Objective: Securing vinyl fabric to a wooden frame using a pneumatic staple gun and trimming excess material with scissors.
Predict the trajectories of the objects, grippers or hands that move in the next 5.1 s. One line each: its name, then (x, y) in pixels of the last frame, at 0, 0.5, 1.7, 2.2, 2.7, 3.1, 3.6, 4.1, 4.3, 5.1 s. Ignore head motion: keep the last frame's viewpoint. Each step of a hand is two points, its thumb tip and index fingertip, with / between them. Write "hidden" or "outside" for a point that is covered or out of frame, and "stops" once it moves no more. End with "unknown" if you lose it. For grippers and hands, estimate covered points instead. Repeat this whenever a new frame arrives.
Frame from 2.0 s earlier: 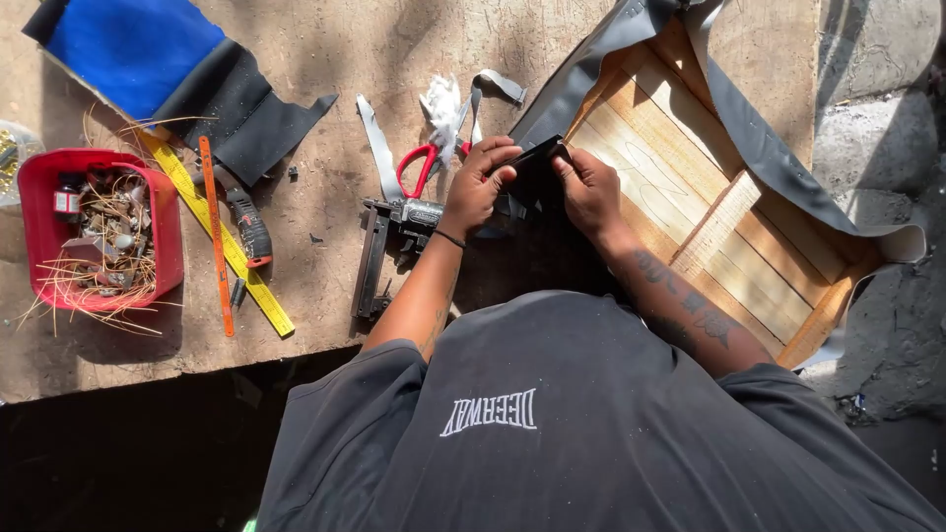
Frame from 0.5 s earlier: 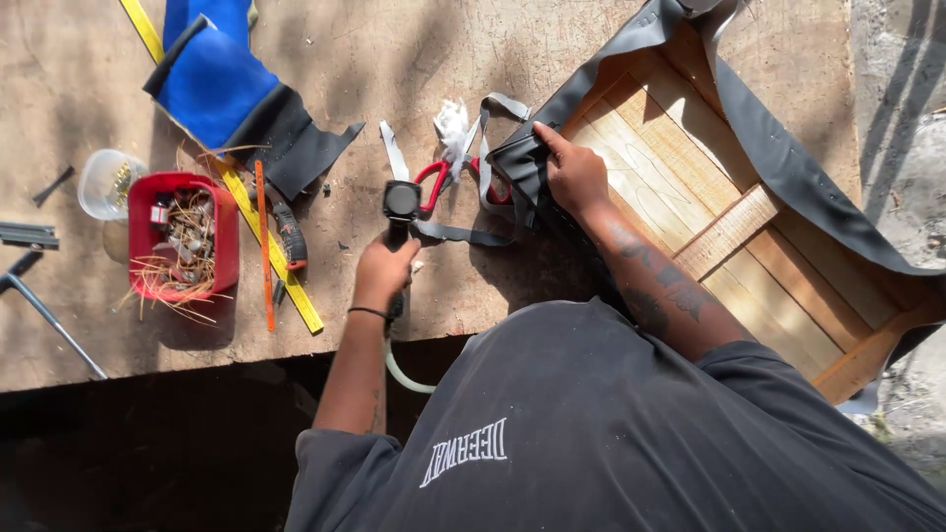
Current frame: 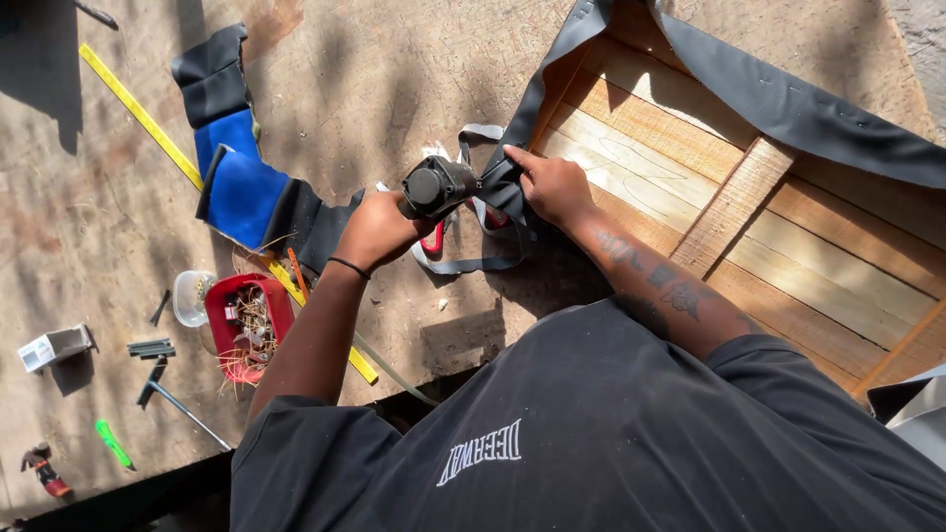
wooden seat frame with black vinyl cover: (732, 207) (727, 212) (737, 203) (736, 205) (738, 195) (729, 193) (724, 208) (664, 93) (720, 64) (611, 33)
pneumatic staple gun: (432, 194) (442, 188) (470, 227) (467, 233) (431, 250) (425, 282) stops
left hand: (436, 223)/(420, 224) (449, 210)/(427, 222) (484, 260)/(470, 262) (478, 265)/(472, 270) (446, 268)/(435, 268) (460, 304)/(428, 275) (470, 174)/(471, 156) outside (655, 38)/outside (874, 89)/(876, 3)
right hand: (529, 176)/(507, 148) (529, 178)/(511, 146) (520, 155)/(511, 143) (518, 157)/(511, 142) (538, 146)/(529, 134) (663, 173)/(650, 155) outside outside outside/(941, 247) outside

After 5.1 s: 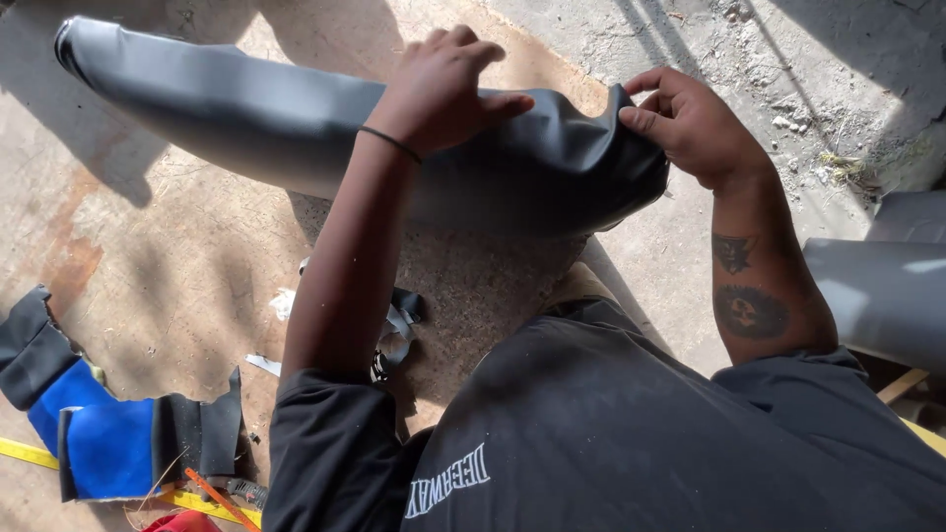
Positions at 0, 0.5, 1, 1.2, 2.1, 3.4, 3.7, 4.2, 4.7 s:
wooden seat frame with black vinyl cover: (370, 140) (364, 147) (361, 142) (363, 143) (359, 164) (448, 167) (449, 174) (479, 172) (444, 157)
left hand: (530, 107)/(500, 58) (554, 91)/(528, 92) (551, 87)/(527, 90) (549, 82)/(523, 86) (544, 113)/(521, 121) unknown
right hand: (623, 115)/(621, 98) (627, 123)/(607, 90) (658, 124)/(667, 159) (651, 136)/(658, 176) (572, 110)/(592, 137) (529, 106)/(540, 124) (527, 108)/(555, 123) (525, 95)/(547, 113) (529, 96)/(571, 116)

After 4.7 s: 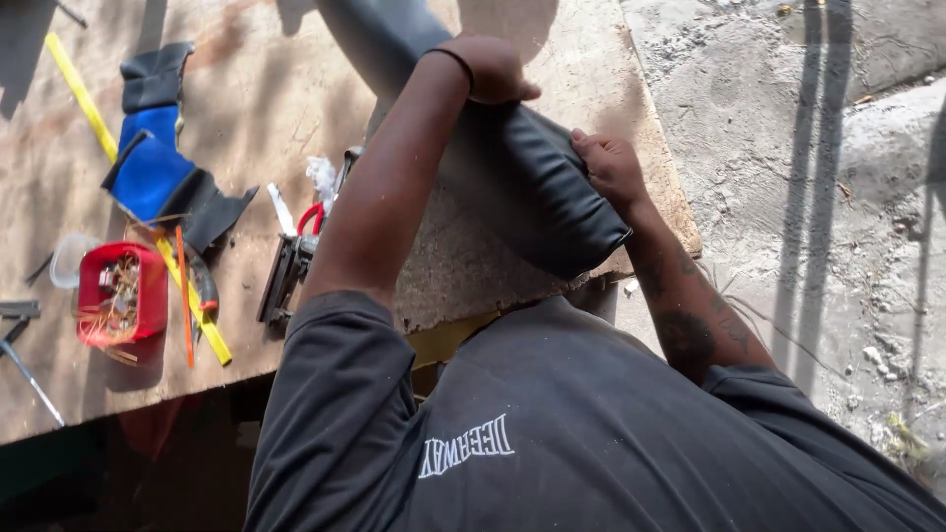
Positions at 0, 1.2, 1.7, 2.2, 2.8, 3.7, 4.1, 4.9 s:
wooden seat frame with black vinyl cover: (480, 133) (467, 127) (504, 139) (489, 139) (488, 162) (433, 195) stops
pneumatic staple gun: (287, 276) (287, 276) (287, 276) (287, 276) (287, 276) (284, 267) (309, 252) (316, 254)
left hand: (542, 95)/(509, 82) (539, 125)/(527, 108) (518, 50)/(528, 48) (453, 194)/(461, 194) (460, 229)/(462, 211) (307, 290)/(302, 278) (305, 275)/(296, 276) (312, 282)/(303, 284)
right hand: (574, 130)/(595, 168) (541, 120)/(540, 160) (559, 123)/(568, 143) (555, 125)/(556, 141) (539, 150)/(537, 169) (397, 260)/(414, 277) (396, 256)/(410, 273) (394, 257)/(406, 273)

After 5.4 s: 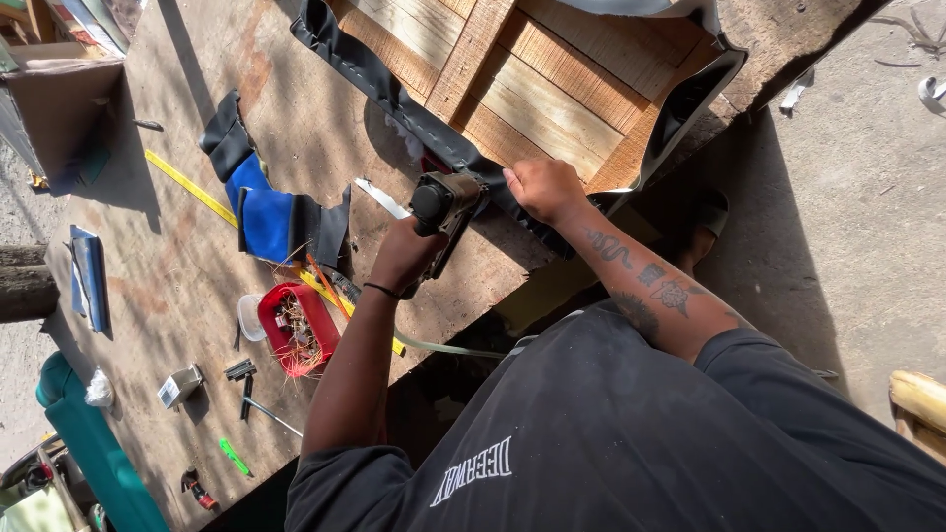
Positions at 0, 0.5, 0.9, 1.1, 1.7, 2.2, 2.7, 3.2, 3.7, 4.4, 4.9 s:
wooden seat frame with black vinyl cover: (510, 81) (508, 86) (511, 88) (509, 91) (511, 94) (507, 92) (506, 96) (500, 108) (489, 109) (508, 91) (521, 99)
pneumatic staple gun: (443, 211) (461, 231) (471, 242) (480, 242) (494, 259) (511, 261) (507, 280) (476, 307) (507, 291) (530, 268) (529, 267)
left hand: (446, 241)/(437, 248) (471, 261)/(462, 272) (475, 278)/(467, 287) (482, 275)/(475, 287) (498, 287)/(487, 303) (513, 290)/(507, 300) (511, 308)/(506, 309) (485, 331)/(479, 343) (506, 320)/(501, 315) (533, 302)/(526, 300) (538, 300)/(533, 297)
right hand: (502, 174)/(521, 188) (500, 171)/(521, 186) (499, 165)/(522, 181) (500, 165)/(522, 180) (500, 171)/(527, 181) (498, 170)/(524, 183) (498, 162)/(524, 174) (550, 250)/(572, 235) (562, 236)/(591, 212) (572, 215)/(611, 208) (582, 204)/(610, 213)

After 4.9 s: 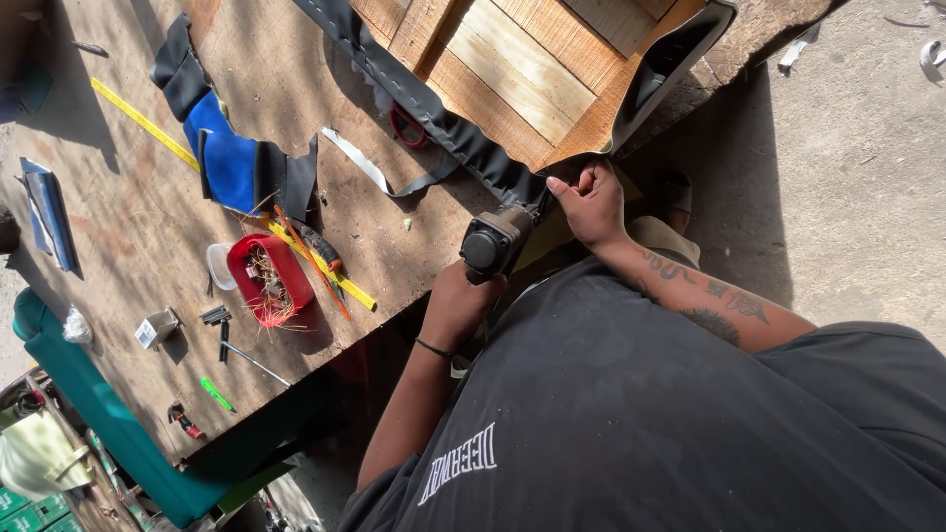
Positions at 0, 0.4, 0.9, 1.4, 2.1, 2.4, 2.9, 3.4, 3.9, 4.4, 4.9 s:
wooden seat frame with black vinyl cover: (495, 62) (501, 66) (497, 67) (494, 66) (411, 24) (423, 5) (443, 22) outside outside outside (609, 14)
pneumatic staple gun: (494, 245) (492, 247) (455, 253) (399, 262) (390, 271) stops
left hand: (500, 281)/(496, 275) (497, 280)/(495, 276) (464, 277)/(462, 275) (435, 267)/(395, 252) (436, 256)/(441, 235) (402, 190)/(456, 169) (323, 134)/(354, 107) (335, 133)/(365, 134) (311, 119)/(332, 130) (235, 62)/(242, 15) (377, 147)/(372, 123)
right hand: (554, 178)/(582, 189) (555, 179)/(584, 189) (559, 171)/(589, 179) (578, 195)/(538, 152) (389, 87)/(368, 18) (450, 108)/(496, 57) (597, 132)/(573, 105) outside outside outside outside

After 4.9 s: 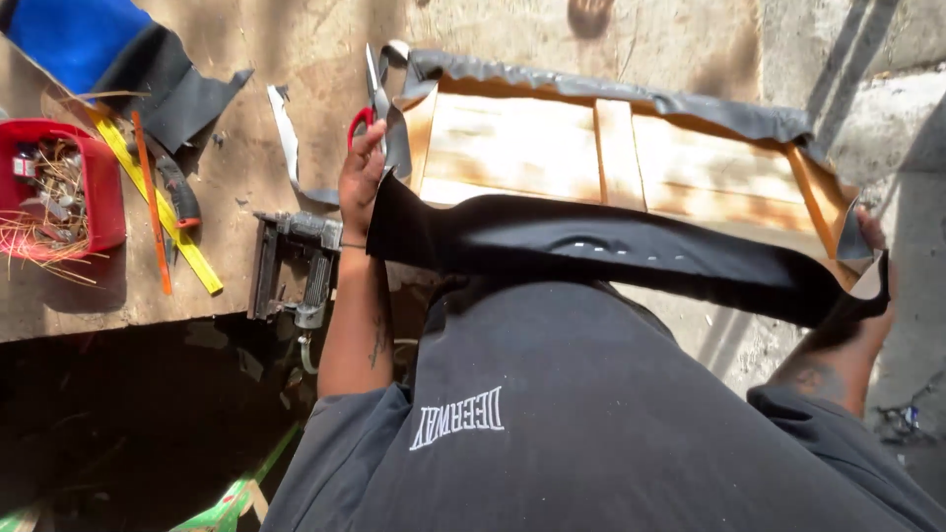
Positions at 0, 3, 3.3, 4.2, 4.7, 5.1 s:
wooden seat frame with black vinyl cover: (621, 192) (590, 55) (604, 44) (580, 69) (527, 160) (558, 185)
pneumatic staple gun: (294, 266) (294, 266) (294, 266) (294, 266) (289, 252) (288, 248)
right hand: (882, 205)/(882, 203) outside outside outside (410, 109)/(434, 124) (387, 182)/(417, 192)

